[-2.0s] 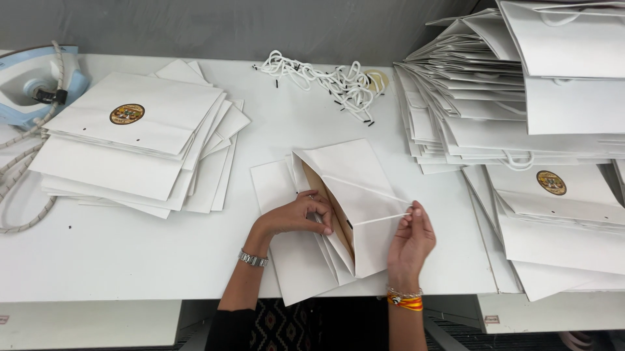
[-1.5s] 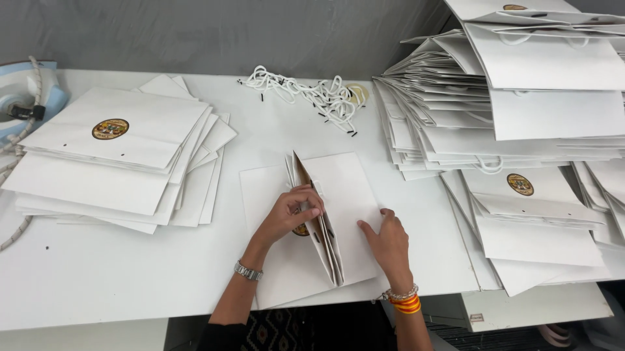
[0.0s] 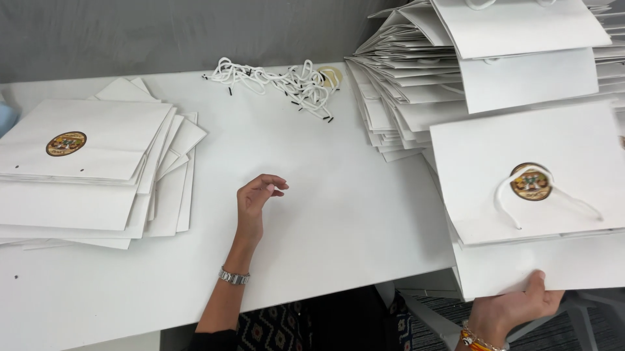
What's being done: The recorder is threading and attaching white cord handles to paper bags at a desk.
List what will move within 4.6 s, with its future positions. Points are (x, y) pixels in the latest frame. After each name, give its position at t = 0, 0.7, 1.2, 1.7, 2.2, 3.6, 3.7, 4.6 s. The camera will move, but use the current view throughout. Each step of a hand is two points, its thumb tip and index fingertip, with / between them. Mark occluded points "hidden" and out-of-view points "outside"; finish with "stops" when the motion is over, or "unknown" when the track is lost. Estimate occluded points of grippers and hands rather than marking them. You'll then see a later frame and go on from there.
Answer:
white paper bag with round logo: (532, 200) (499, 226) (491, 213) (485, 201) stops
white paper bag with round logo: (68, 161) (68, 161) (68, 161) (68, 161) (68, 161) (249, 214) (266, 236) (297, 235)
left hand: (272, 185)/(284, 185) (268, 182)/(280, 184) (272, 180)/(283, 183) (275, 179)/(285, 183) (182, 175)/(180, 162) (156, 207)/(165, 200) (182, 207)/(192, 203) (274, 228)/(264, 194)
right hand: (539, 273)/(547, 256) (518, 274)/(526, 260) (502, 243)/(551, 257) (411, 200)/(441, 181) (299, 173)/(295, 162) (349, 144)/(346, 134) (347, 138)/(344, 125) (355, 93)/(352, 92)

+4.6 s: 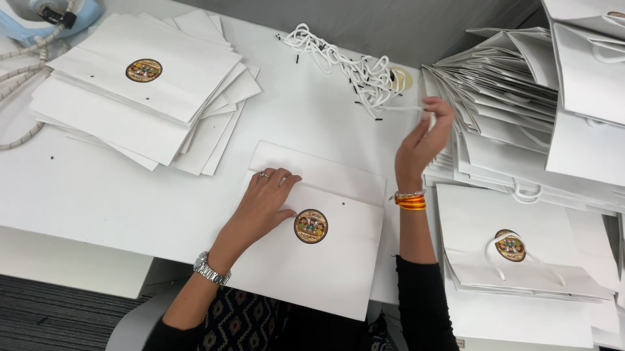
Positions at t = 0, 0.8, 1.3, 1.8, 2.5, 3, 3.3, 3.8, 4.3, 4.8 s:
white paper bag with round logo: (311, 229) (314, 223) (336, 187) (337, 191) (337, 190) (337, 191) (336, 190) (335, 193) (336, 203) (328, 206)
white cord with black tips: (400, 108) (397, 151) (324, 207) (375, 238) (321, 186) (320, 185) (308, 174) (360, 160) (391, 189) (332, 202)
left hand: (294, 215)/(296, 179) (299, 193)/(288, 183) (301, 167)/(299, 176) (292, 177)/(301, 177) (292, 178)/(301, 177) (289, 177)/(301, 173) (290, 177)/(293, 177) (292, 173)/(290, 176) (296, 188)/(292, 190) (308, 162)/(287, 184)
right hand: (428, 110)/(425, 108) (421, 113)/(418, 102) (357, 230)/(353, 227) (427, 243)/(428, 242) (302, 174)/(303, 175) (301, 180)/(302, 177) (298, 177)/(300, 171) (364, 156)/(363, 155) (478, 179)/(485, 182) (340, 150)/(343, 164)

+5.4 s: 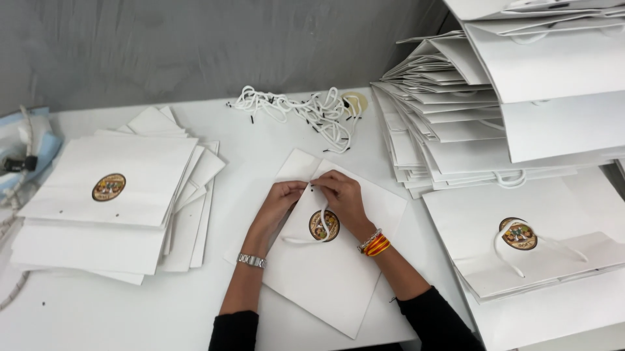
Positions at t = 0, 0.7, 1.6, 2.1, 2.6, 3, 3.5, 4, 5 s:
white cord with black tips: (320, 232) (383, 224) (381, 229) (368, 231) (363, 230) (385, 230) (402, 194) (338, 249) (338, 249)
white cord with black tips: hidden hidden hidden hidden hidden hidden hidden (350, 147) (365, 173)
left hand: (303, 193)/(313, 188) (307, 192)/(313, 191) (307, 193)/(314, 191) (303, 201)/(308, 201) (288, 201)/(289, 204) (293, 186)/(293, 201) (295, 184)/(293, 202) (302, 187)/(295, 204) (309, 214)/(300, 200)
right hand: (319, 186)/(313, 179) (319, 191)/(321, 186) (322, 195)/(319, 191) (323, 194)/(321, 189) (319, 196)/(322, 192) (317, 198)/(324, 195) (343, 171)/(340, 180) (346, 170)/(348, 152) (366, 168)/(367, 165)

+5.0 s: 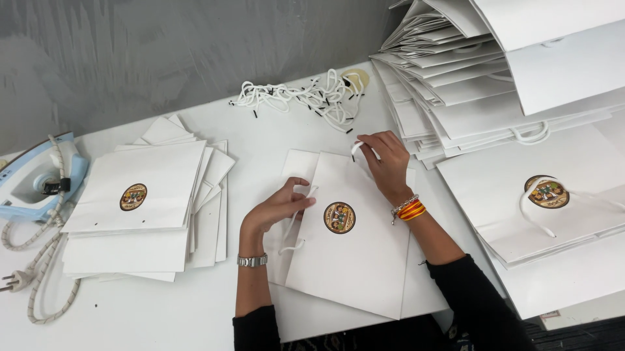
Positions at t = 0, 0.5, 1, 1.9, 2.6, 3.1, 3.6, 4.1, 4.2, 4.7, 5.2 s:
white paper bag with round logo: (342, 232) (314, 227) (321, 230) (322, 233) (325, 247) (332, 246) (339, 245) stops
white cord with black tips: (361, 147) (380, 171) (391, 160) (359, 194) (359, 204) (373, 227) (366, 235) (362, 235) (361, 235) (366, 236) (369, 238)
left hand: (315, 199)/(307, 187) (306, 200)/(310, 186) (318, 228)/(329, 214) (312, 237)/(318, 230) (321, 274)/(318, 254) (285, 225)/(300, 221) (302, 210)/(310, 201) (303, 206)/(313, 203) (303, 206)/(313, 203) (303, 206)/(313, 204) (309, 214)/(316, 202)
right hand: (363, 142)/(362, 139) (385, 117)/(383, 130) (386, 120)/(375, 121) (320, 190)/(314, 191) (320, 195)/(312, 192) (344, 238)/(342, 241) (319, 195)/(307, 196) (314, 209)/(309, 209) (314, 209)/(310, 210) (314, 210)/(312, 212) (312, 217)/(316, 215)

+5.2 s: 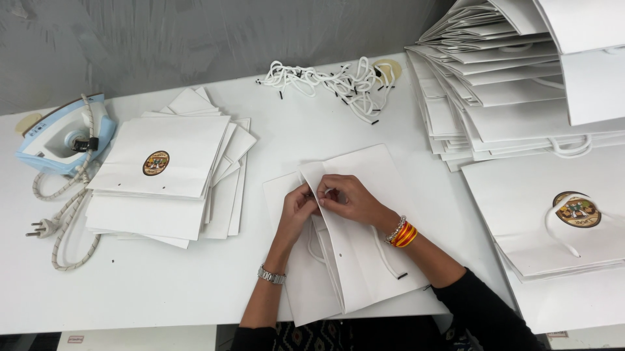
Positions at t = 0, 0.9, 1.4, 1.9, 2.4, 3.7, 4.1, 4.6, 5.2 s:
white paper bag with round logo: (344, 233) (345, 233) (344, 232) (343, 237) (323, 237) (315, 234) (313, 234) (310, 233) (317, 233)
white cord with black tips: (374, 230) (376, 229) (376, 227) (357, 159) (428, 189) (298, 234) (299, 234) (294, 236) (332, 225)
left hand: (317, 199)/(326, 188) (318, 199)/(325, 185) (317, 199)/(320, 206) (316, 210)/(323, 202) (328, 252)/(321, 217) (319, 244)/(321, 241) (321, 244)/(322, 245) (321, 249)/(321, 253) (332, 256)/(331, 245)
right hand: (320, 202)/(324, 200) (326, 195)/(326, 194) (324, 195)/(322, 193) (373, 144)/(369, 142) (605, 193)/(586, 194) (341, 242)/(337, 237) (339, 242)/(338, 237) (335, 242)/(331, 235) (371, 228)/(362, 226)

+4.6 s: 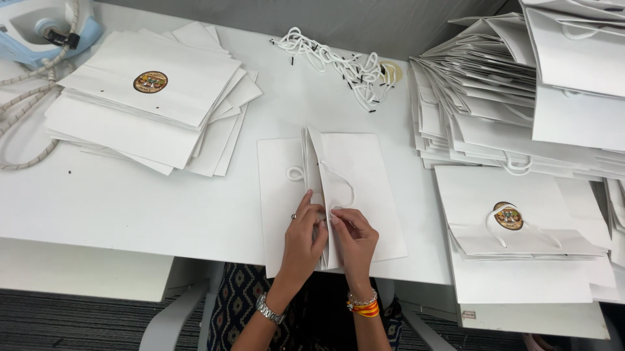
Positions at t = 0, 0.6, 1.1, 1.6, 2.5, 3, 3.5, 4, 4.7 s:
white paper bag with round logo: (329, 200) (330, 203) (337, 210) (500, 239) (540, 250) (522, 226) stops
white cord with black tips: (349, 188) (364, 192) (535, 245) stops
white cord with black tips: hidden hidden hidden hidden hidden hidden (371, 92) (367, 92) (441, 112)
left hand: (322, 222)/(320, 225) (337, 227)/(334, 220) (343, 242)/(348, 219) (326, 233)/(333, 220) (323, 232)/(330, 231) (324, 233)/(332, 229) (327, 236)/(334, 234) (330, 234)/(336, 231) (327, 227)/(333, 220)
right hand: (335, 218)/(333, 211) (365, 214)/(357, 211) (403, 224)/(405, 227) (543, 305)/(519, 303) (540, 299)/(529, 301) (524, 278)/(497, 301) (414, 202)/(406, 220) (366, 109)/(369, 93) (457, 52)/(469, 60)

